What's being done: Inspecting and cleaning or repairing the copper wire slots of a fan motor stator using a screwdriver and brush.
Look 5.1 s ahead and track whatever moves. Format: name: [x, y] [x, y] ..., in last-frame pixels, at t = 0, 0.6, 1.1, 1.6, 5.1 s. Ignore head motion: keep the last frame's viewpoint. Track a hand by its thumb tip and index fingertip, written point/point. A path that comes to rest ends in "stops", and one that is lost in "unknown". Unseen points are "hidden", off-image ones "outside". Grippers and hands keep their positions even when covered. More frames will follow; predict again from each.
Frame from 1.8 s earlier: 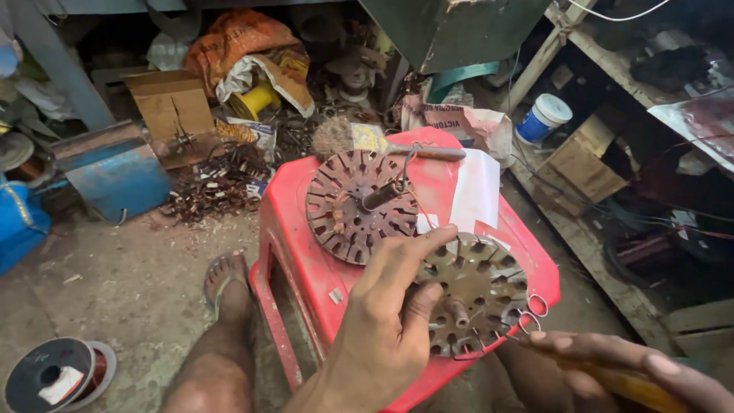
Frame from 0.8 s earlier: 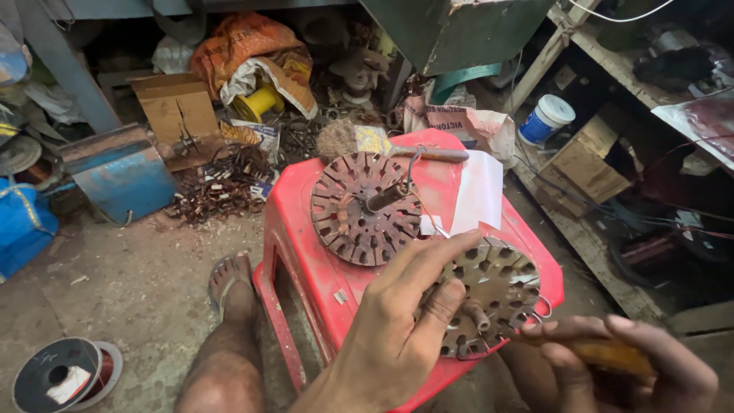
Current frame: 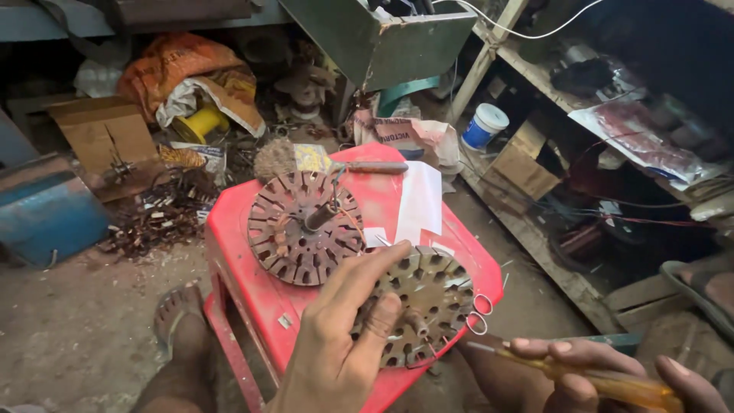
olive-grey slotted stator: [415, 306] [412, 303] [411, 304] [398, 307] [427, 332]
yellow-handled screwdriver: [585, 380] [556, 367] [539, 355] [526, 364] hidden
left hand: [394, 297]/[400, 249] [392, 293]/[398, 248] [383, 287]/[395, 246] [366, 279]/[379, 257] [404, 307]/[410, 285]
right hand: [574, 363]/[645, 347] [582, 393]/[610, 349] [558, 356]/[550, 326] [558, 361]/[543, 351] unknown

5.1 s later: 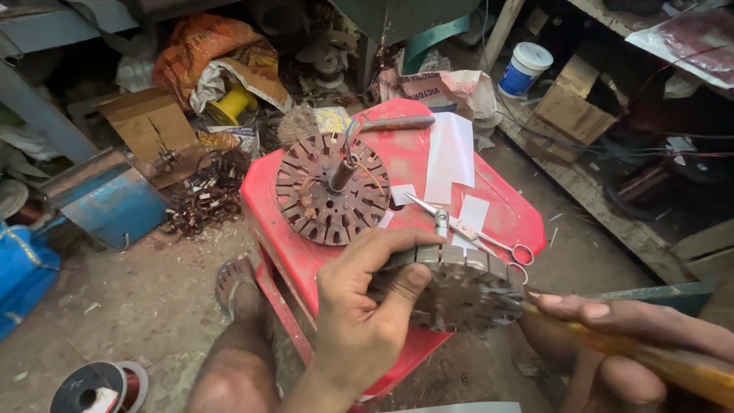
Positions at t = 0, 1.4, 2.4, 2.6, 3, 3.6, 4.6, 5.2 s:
olive-grey slotted stator: [453, 291] [454, 268] [461, 263] [463, 260] [464, 262] [462, 265] [453, 267] [454, 300]
yellow-handled screwdriver: hidden [564, 185] [554, 167] [597, 200] [589, 178] [610, 167] [620, 264] [599, 371]
left hand: [428, 267]/[433, 243] [432, 233]/[431, 207] [444, 231]/[441, 201] [440, 227]/[437, 201] [438, 225]/[436, 199] [438, 222]/[432, 198] [429, 225]/[422, 204] [410, 245]/[422, 245]

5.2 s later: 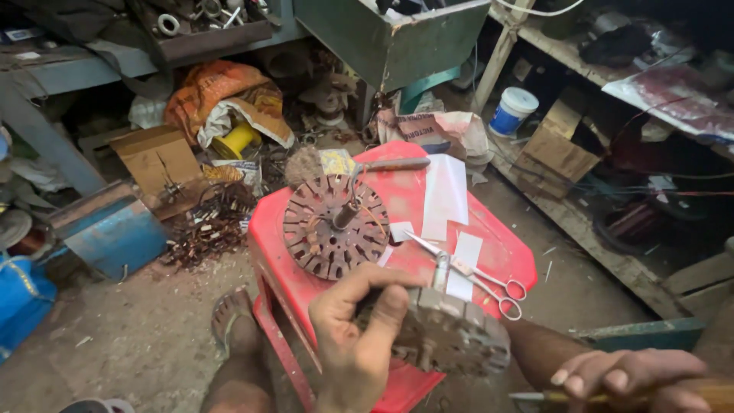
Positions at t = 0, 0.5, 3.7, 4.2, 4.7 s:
olive-grey slotted stator: [442, 333] [381, 395] hidden hidden hidden
rusty brown slotted stator: [336, 226] [336, 226] [341, 268] [352, 293] [379, 321]
yellow-handled screwdriver: [585, 398] [566, 393] hidden [447, 301] [574, 297]
left hand: [399, 284]/[410, 283] [308, 319]/[356, 379] [349, 284]/[333, 287] [378, 317]/[357, 323] [401, 331]/[377, 336]
right hand: [701, 395]/[643, 361] [548, 390]/[533, 361] unknown

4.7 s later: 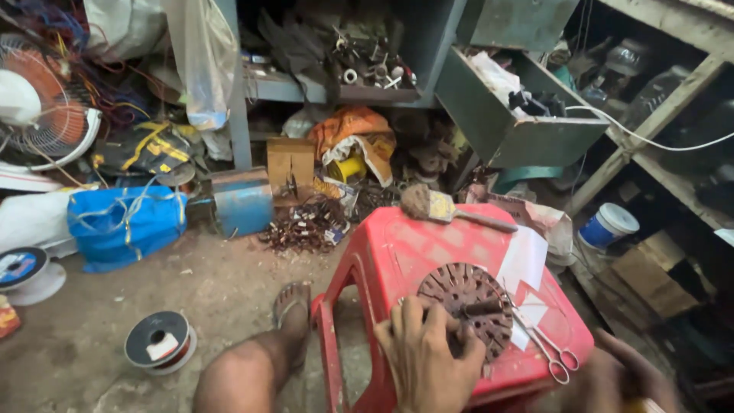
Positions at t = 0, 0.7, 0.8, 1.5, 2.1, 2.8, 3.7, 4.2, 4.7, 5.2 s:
rusty brown slotted stator: [462, 312] [463, 310] [463, 310] [466, 307] [461, 306] [460, 305] [461, 297] [465, 301] [456, 284] [457, 283]
yellow-handled screwdriver: [634, 405] [531, 393] [512, 373] [483, 342] hidden hidden hidden [543, 302] hidden hidden
left hand: [472, 332]/[452, 329] [470, 327]/[453, 334] [469, 327]/[453, 336] [471, 338]/[455, 346] [468, 336]/[453, 341] [468, 337]/[450, 343] outside [472, 305]/[480, 280] [471, 289]/[489, 276] [467, 293]/[488, 273]
right hand: [595, 352]/[583, 351] [535, 400]/[541, 388] [528, 391]/[530, 376] [493, 357]/[501, 344] [483, 331]/[494, 342] [479, 340]/[493, 347] [468, 342]/[499, 348] [520, 300]/[505, 280] [732, 237]/[695, 239] [542, 296]/[537, 293]

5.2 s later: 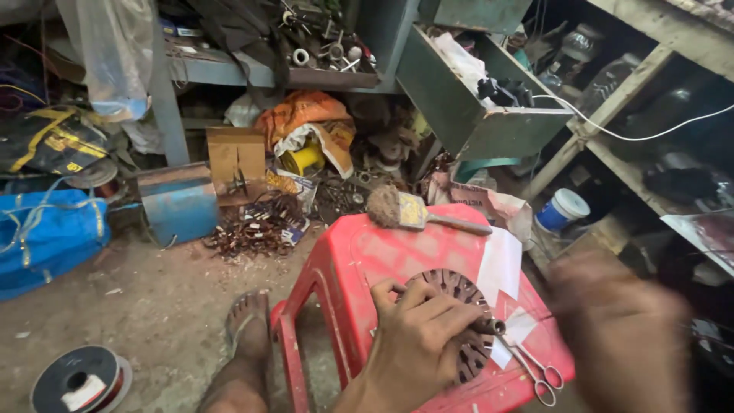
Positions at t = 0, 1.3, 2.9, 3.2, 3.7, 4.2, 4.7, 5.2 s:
rusty brown slotted stator: [445, 324] [464, 338] [460, 320] [450, 321] [441, 307] [451, 292] [454, 300] [457, 315]
yellow-handled screwdriver: hidden [544, 308] [680, 350] [641, 349] [503, 342] [463, 321] [458, 310] [501, 368]
left hand: [457, 335]/[481, 313] [425, 288]/[417, 283] [435, 293]/[449, 279] [441, 293]/[434, 279] [442, 295]/[435, 274] [450, 300]/[438, 256] [450, 309]/[448, 260] [453, 316]/[454, 263]
right hand: [530, 320]/[523, 314] [516, 308]/[501, 294] [672, 373]/[676, 364] [683, 321]/[667, 325] [539, 344]/[504, 334] [463, 357]/[453, 331] [432, 370]/[446, 361] [473, 368]/[472, 379]

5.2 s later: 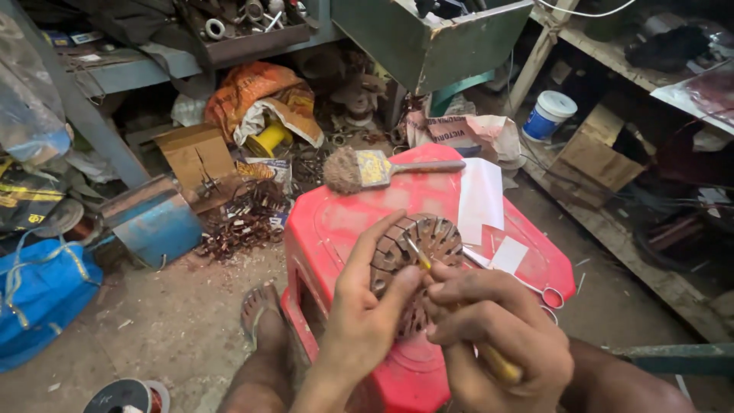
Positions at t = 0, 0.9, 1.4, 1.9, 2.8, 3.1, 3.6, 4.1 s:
rusty brown slotted stator: [416, 270] [426, 269] [437, 272] [416, 282] [399, 283] stops
yellow-handled screwdriver: [464, 315] [433, 290] [432, 294] [431, 303] [458, 309] [458, 291] [463, 301] [489, 251]
left hand: [411, 272]/[404, 215] [392, 237]/[414, 206] [398, 236]/[428, 257] [371, 254]/[417, 241] [337, 246]/[387, 254] [328, 239]/[383, 239] [343, 218]/[395, 230] [373, 224]/[404, 223]
right hand: [438, 322]/[434, 336] [433, 337]/[420, 341] [429, 334]/[425, 337] [428, 336]/[426, 354] [413, 294]/[436, 295] [426, 285]/[445, 285] [415, 286]/[483, 262] [457, 250]/[484, 218]

